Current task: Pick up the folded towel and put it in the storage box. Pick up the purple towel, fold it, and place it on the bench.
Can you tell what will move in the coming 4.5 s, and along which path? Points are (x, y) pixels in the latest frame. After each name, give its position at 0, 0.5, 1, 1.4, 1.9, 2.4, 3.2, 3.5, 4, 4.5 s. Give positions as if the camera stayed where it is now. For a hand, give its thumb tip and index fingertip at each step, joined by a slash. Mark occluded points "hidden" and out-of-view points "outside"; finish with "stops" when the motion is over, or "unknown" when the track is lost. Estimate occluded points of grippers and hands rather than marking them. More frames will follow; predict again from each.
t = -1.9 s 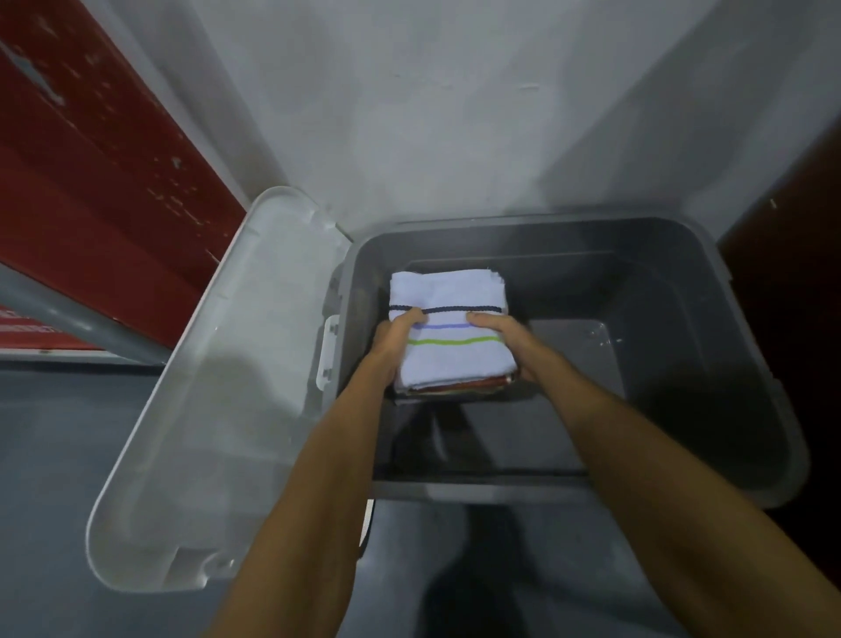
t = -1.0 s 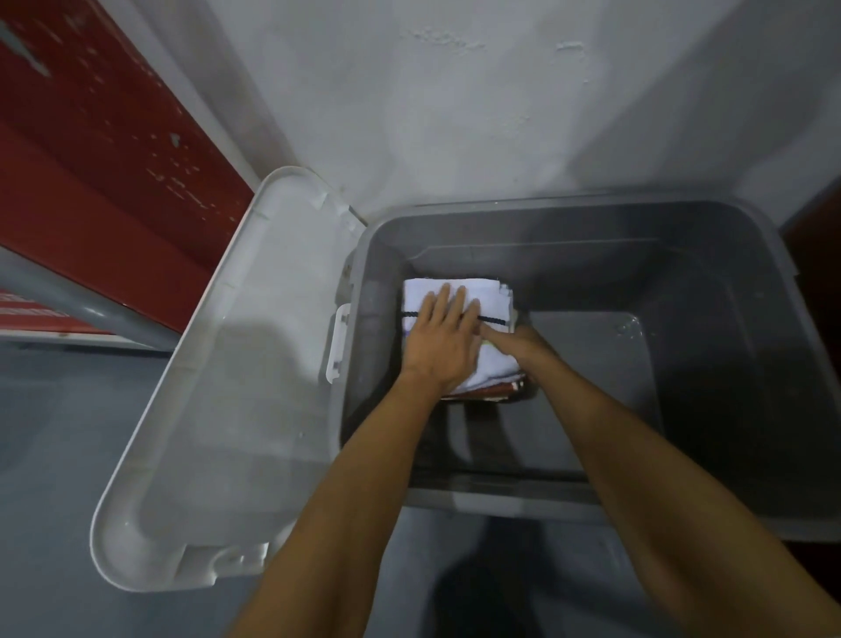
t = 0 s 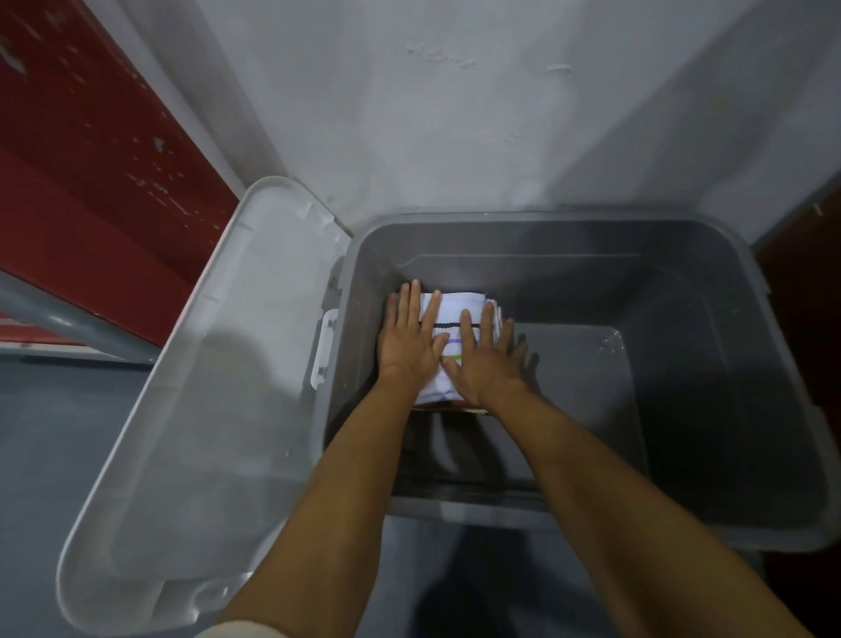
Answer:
stack of folded towels with white striped top: (449, 347) (433, 332) (433, 332) (433, 332) hidden hidden hidden hidden hidden hidden
left hand: (445, 327)/(430, 286) (461, 368)/(451, 313) (296, 315)/(321, 250) unknown
right hand: (443, 354)/(468, 312) (460, 390)/(476, 323) (376, 309)/(369, 250) unknown

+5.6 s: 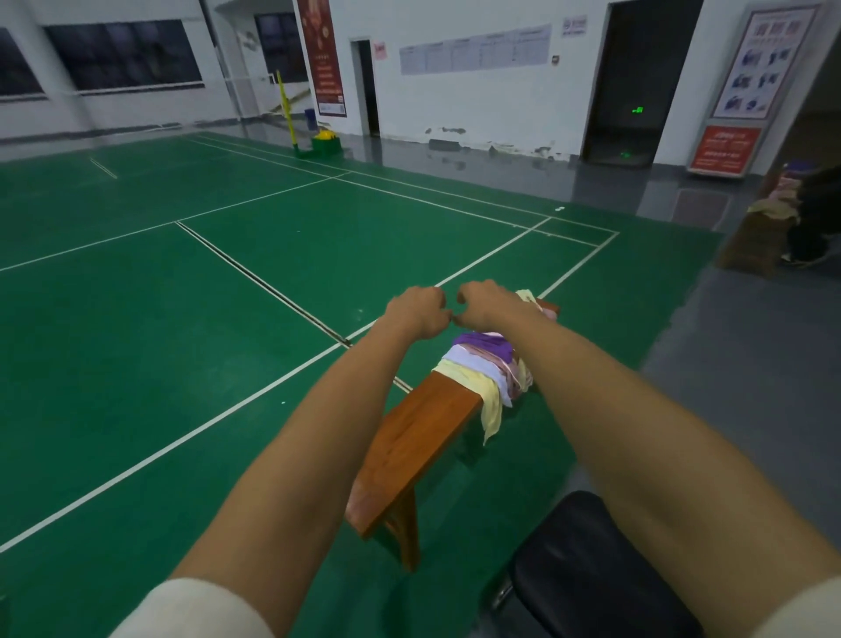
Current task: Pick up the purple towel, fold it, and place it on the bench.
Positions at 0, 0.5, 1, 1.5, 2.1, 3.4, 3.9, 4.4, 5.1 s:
purple towel: (485, 345) (485, 345) (485, 345) (485, 345) (485, 345) (485, 345) (480, 342) (466, 332) (438, 341)
left hand: (447, 309)/(438, 303) (449, 264)/(442, 262) (471, 246)/(466, 249) (478, 264)/(474, 267) (465, 323)/(458, 321) (485, 338)/(482, 337) (479, 341)/(475, 343) (462, 311)/(470, 321) (449, 301)/(449, 310)
right hand: (454, 318)/(463, 304) (461, 277)/(466, 268) (475, 252)/(476, 249) (483, 268)/(479, 268) (476, 322)/(471, 314) (488, 337)/(486, 336) (488, 348)/(487, 346) (467, 317)/(468, 318) (450, 329)/(447, 324)

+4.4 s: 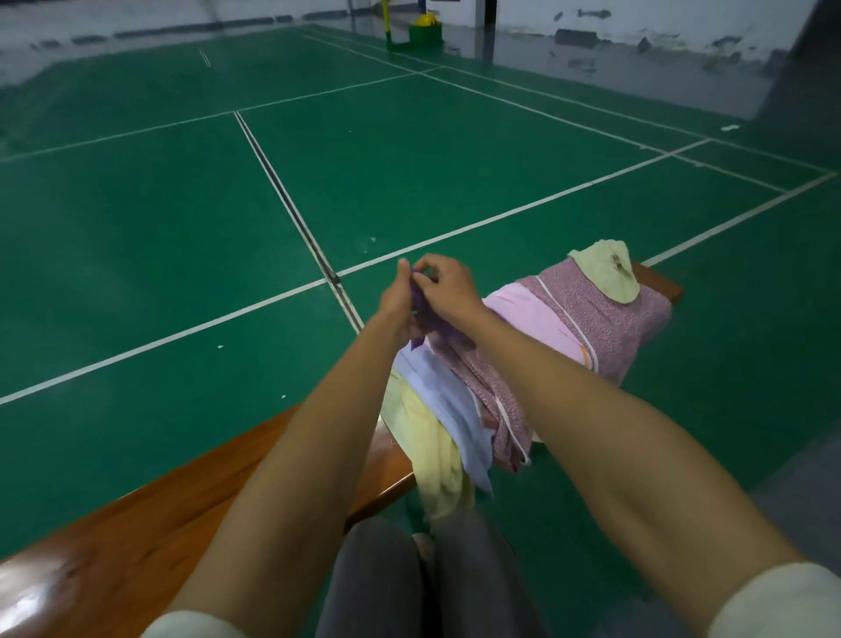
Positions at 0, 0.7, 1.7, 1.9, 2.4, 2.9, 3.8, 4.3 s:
purple towel: (424, 313) (298, 329) (262, 328) (280, 339) (275, 408) (251, 404) (263, 401) (235, 365)
left hand: (410, 262)/(431, 290) (317, 223)/(314, 253) (178, 352)/(165, 350) (144, 317)/(154, 313) (179, 335)/(176, 352) (170, 308)/(183, 320) (140, 348)/(149, 358) (87, 339)/(93, 337)
right hand: (414, 279)/(415, 282) (305, 308)/(305, 290) (334, 219)/(322, 213) (328, 227)/(337, 242) (285, 363)/(309, 371) (276, 388)/(298, 382) (310, 337)/(308, 320) (320, 293)/(301, 287)

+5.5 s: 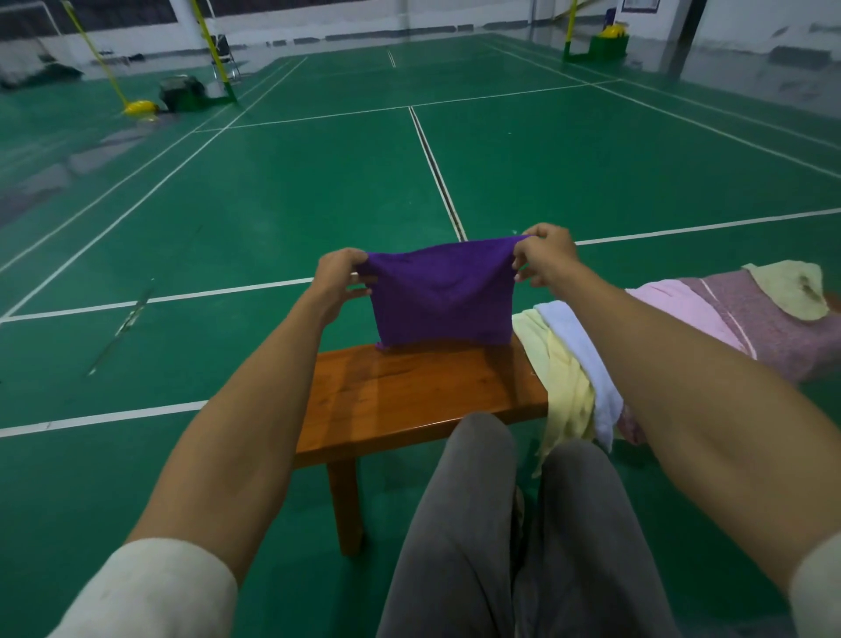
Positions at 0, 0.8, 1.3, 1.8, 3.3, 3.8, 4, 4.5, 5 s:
purple towel: (442, 295) (436, 282) (430, 335) (439, 382) (435, 369) (458, 365) (470, 368) (466, 366) (423, 362)
left hand: (365, 262)/(369, 259) (353, 238)/(358, 231) (352, 317)/(353, 320) (370, 391)/(368, 396) (396, 354)/(372, 361) (444, 327)/(431, 327) (475, 338)/(473, 343) (436, 349)/(416, 350) (405, 347)/(404, 351)
right hand: (521, 259)/(522, 245) (515, 220)/(513, 209) (523, 325)/(518, 328) (527, 400)/(527, 397) (476, 340)/(493, 337) (490, 338)/(496, 346) (501, 323)/(496, 346) (473, 356)/(490, 353) (442, 351)/(442, 343)

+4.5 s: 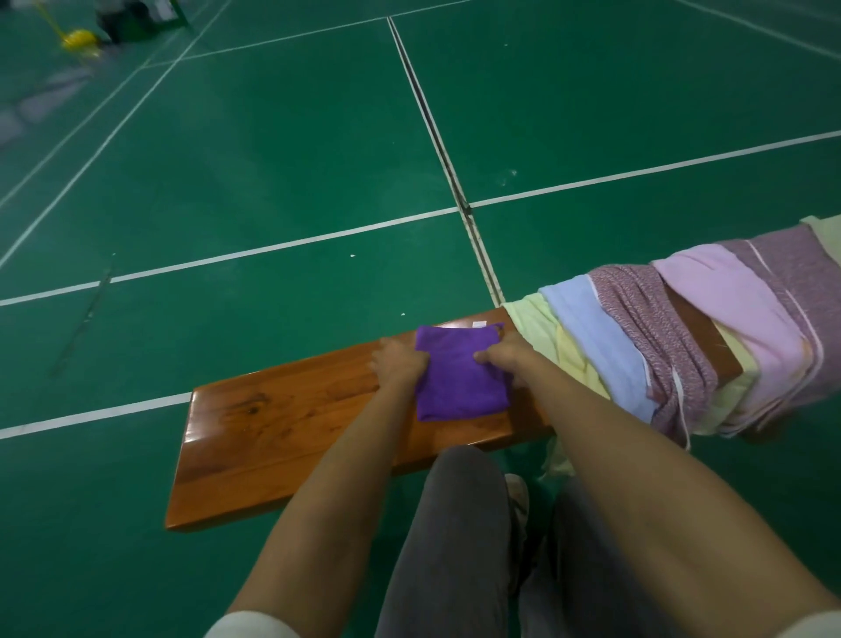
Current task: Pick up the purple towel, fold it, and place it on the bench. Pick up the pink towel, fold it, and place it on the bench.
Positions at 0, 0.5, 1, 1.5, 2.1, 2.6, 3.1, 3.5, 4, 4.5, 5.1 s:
purple towel: (460, 374) (400, 383) (228, 413) (236, 425) stops
speckled pink towel with white trim: (657, 337) (657, 337) (657, 337) (657, 337) (657, 337) (657, 337) (657, 337) (657, 337) (657, 337) (658, 313) (657, 303)
pale yellow towel: (557, 342) (557, 342) (557, 342) (557, 342) (557, 342) (557, 342) (557, 342) (587, 412) (571, 386) (562, 396) (562, 396)
light blue towel: (603, 339) (603, 339) (603, 339) (603, 339) (603, 339) (603, 339) (603, 339) (590, 315) (601, 315) (606, 378) (598, 370)
left hand: (422, 356)/(398, 356) (383, 362)/(382, 363) (226, 414)/(205, 390) (249, 417)/(240, 391) (268, 399)/(263, 377) (411, 332)/(408, 321) (579, 341)/(561, 329) (587, 361)/(580, 367) (523, 328)/(511, 330) (617, 340)/(620, 348) (661, 241)/(674, 274)
right hand: (467, 363)/(489, 353) (428, 366)/(428, 355) (269, 395)/(276, 396) (253, 426)/(263, 386) (273, 411)/(278, 379) (418, 341)/(420, 321) (587, 349)/(597, 331) (599, 362)/(600, 341) (621, 342)/(627, 343) (661, 357)/(665, 339) (686, 240)/(684, 256)

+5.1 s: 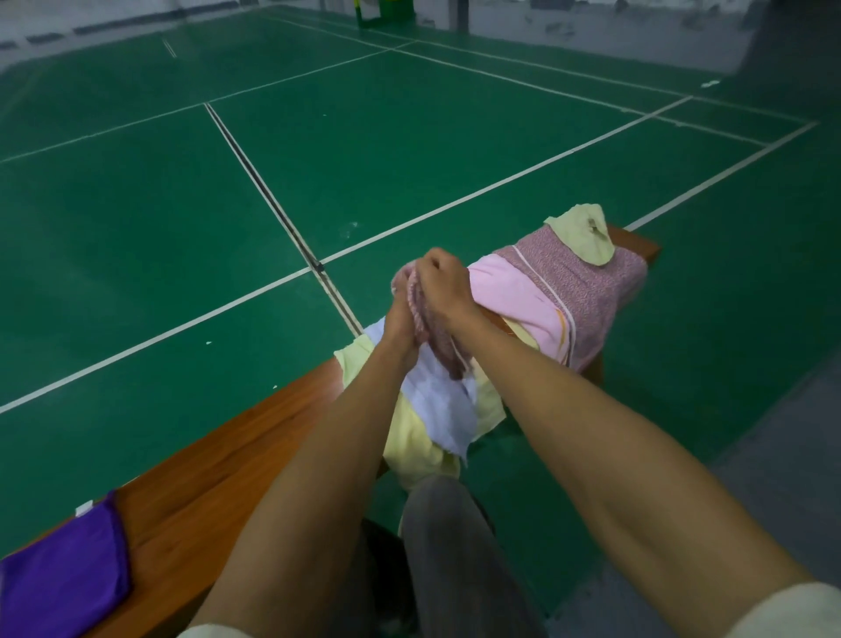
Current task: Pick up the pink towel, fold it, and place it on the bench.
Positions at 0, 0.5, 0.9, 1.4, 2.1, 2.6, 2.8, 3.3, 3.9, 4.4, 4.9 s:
speckled pink towel with white trim: (431, 318) (375, 277) (303, 290) (238, 324) (237, 386) (242, 375) (236, 398) (251, 381) (220, 365) (227, 390) (169, 344)
left hand: (413, 270)/(438, 291) (351, 234)/(365, 246) (253, 282)/(262, 282) (165, 290)/(165, 273) (205, 339)/(208, 355) (136, 320)/(124, 308) (148, 369)/(145, 368) (236, 376)/(235, 389) (63, 381)/(72, 356) (90, 372)/(96, 358) outside
right hand: (421, 266)/(421, 280) (427, 254)/(392, 294) (315, 213)/(311, 223) (258, 241)/(268, 260) (202, 302)/(262, 301) (307, 316)/(319, 308) (300, 302)/(285, 314) (162, 256)/(192, 279) (299, 254)/(291, 266) (253, 274)/(260, 275) (277, 234)/(267, 221)

